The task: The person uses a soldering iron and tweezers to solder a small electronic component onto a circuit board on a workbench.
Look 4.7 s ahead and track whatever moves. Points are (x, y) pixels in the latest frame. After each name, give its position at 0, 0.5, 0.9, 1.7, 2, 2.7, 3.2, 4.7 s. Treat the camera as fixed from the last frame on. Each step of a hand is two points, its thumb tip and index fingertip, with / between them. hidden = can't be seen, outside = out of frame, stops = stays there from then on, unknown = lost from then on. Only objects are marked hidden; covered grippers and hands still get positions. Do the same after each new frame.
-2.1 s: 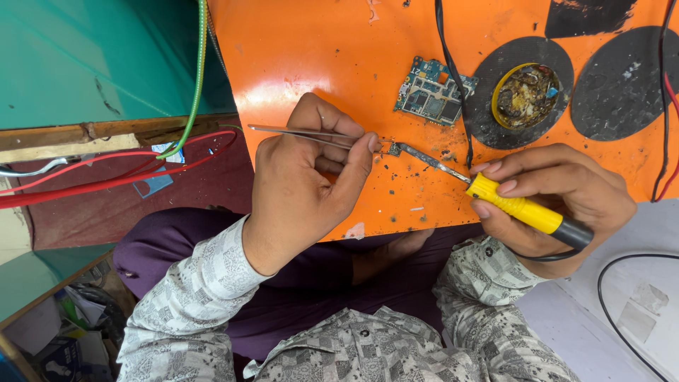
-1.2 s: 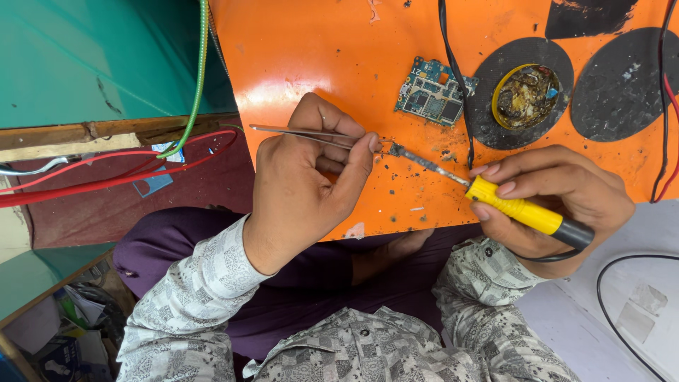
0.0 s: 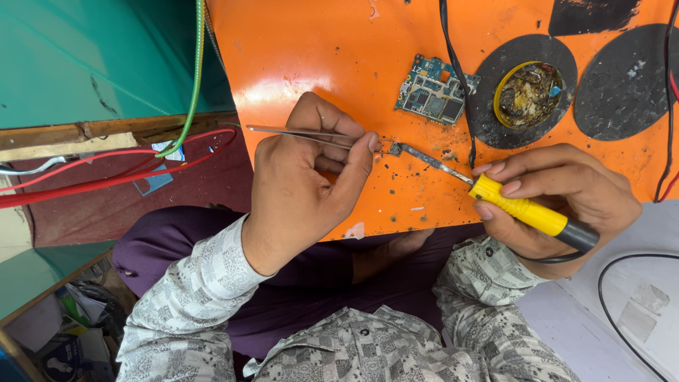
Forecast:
yellow soldering iron: (508, 199) (502, 203) (506, 199) (502, 199) (501, 200) (502, 204) (505, 202) (496, 210)
right hand: (473, 200)/(510, 184) (471, 206)/(506, 188) (473, 197)/(506, 181) (470, 200)/(505, 183) (469, 202)/(504, 184) (470, 205)/(503, 188) (467, 206)/(500, 188) (465, 210)/(496, 192)

